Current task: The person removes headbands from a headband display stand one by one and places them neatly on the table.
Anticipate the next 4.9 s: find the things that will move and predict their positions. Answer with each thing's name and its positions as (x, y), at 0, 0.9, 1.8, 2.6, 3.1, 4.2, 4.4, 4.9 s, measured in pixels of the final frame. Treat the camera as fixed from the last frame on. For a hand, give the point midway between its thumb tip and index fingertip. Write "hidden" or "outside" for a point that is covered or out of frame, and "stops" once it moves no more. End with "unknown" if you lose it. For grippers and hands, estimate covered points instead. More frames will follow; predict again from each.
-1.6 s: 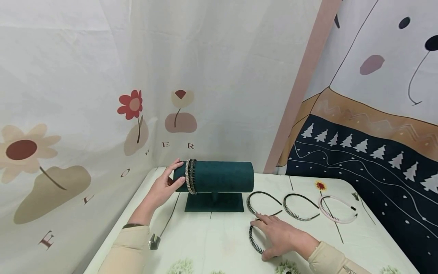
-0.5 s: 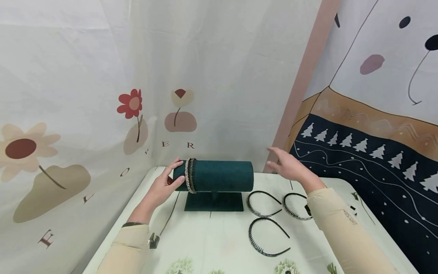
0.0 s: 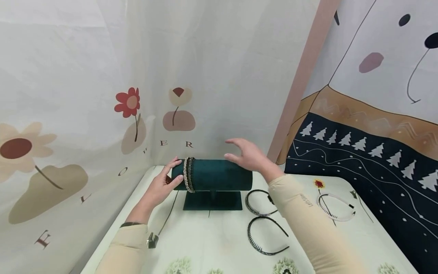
dark toothed headband: (192, 174) (192, 174) (194, 174) (203, 175) (210, 175) (218, 175) (219, 175) (224, 174)
right hand: (219, 150) (183, 170) (187, 171) (197, 171) (204, 171) (210, 173) (211, 173) (217, 173)

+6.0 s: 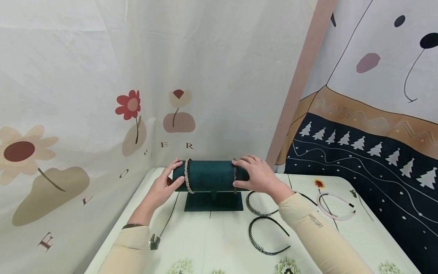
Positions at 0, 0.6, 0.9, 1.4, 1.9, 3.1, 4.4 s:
dark toothed headband: (235, 175) (242, 174) (245, 174) (247, 174) (249, 175) (250, 174) (306, 197)
right hand: (228, 174) (234, 173) (237, 174) (240, 174) (240, 175) (241, 171) (296, 196)

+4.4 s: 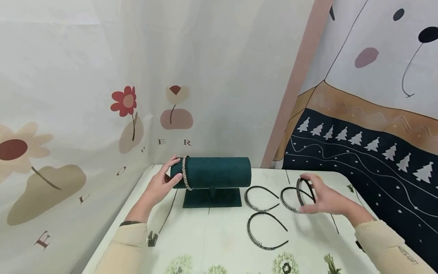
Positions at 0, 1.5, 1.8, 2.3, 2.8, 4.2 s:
dark toothed headband: (305, 193) (297, 232) stops
right hand: (294, 192) (293, 232) (293, 232) (293, 231) (294, 231) (291, 233)

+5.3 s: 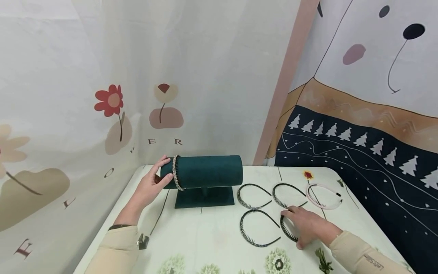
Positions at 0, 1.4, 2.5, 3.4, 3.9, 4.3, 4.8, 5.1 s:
dark toothed headband: (289, 229) (303, 225) stops
right hand: (284, 230) (286, 209) (174, 164) (166, 171) (166, 171) unknown

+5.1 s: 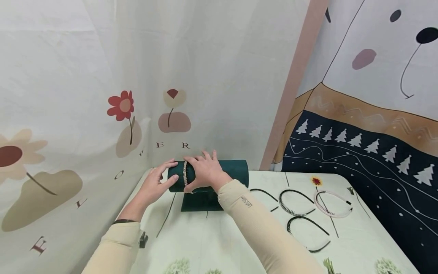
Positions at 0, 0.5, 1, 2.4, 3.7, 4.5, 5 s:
rhinestone headband: (185, 176) (188, 176) (194, 176) (207, 176) (217, 176) (224, 176) (224, 175)

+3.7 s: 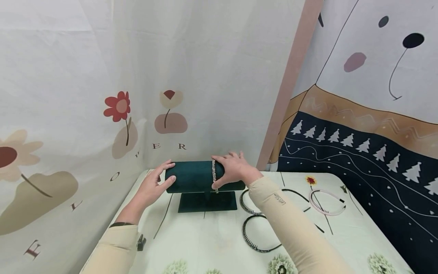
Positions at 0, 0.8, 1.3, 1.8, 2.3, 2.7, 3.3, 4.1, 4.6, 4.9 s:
rhinestone headband: (214, 176) (221, 176) (221, 175) (221, 175) (224, 175) (227, 175) (230, 174) (238, 174) (241, 174) (243, 174)
right hand: (206, 171) (214, 170) stops

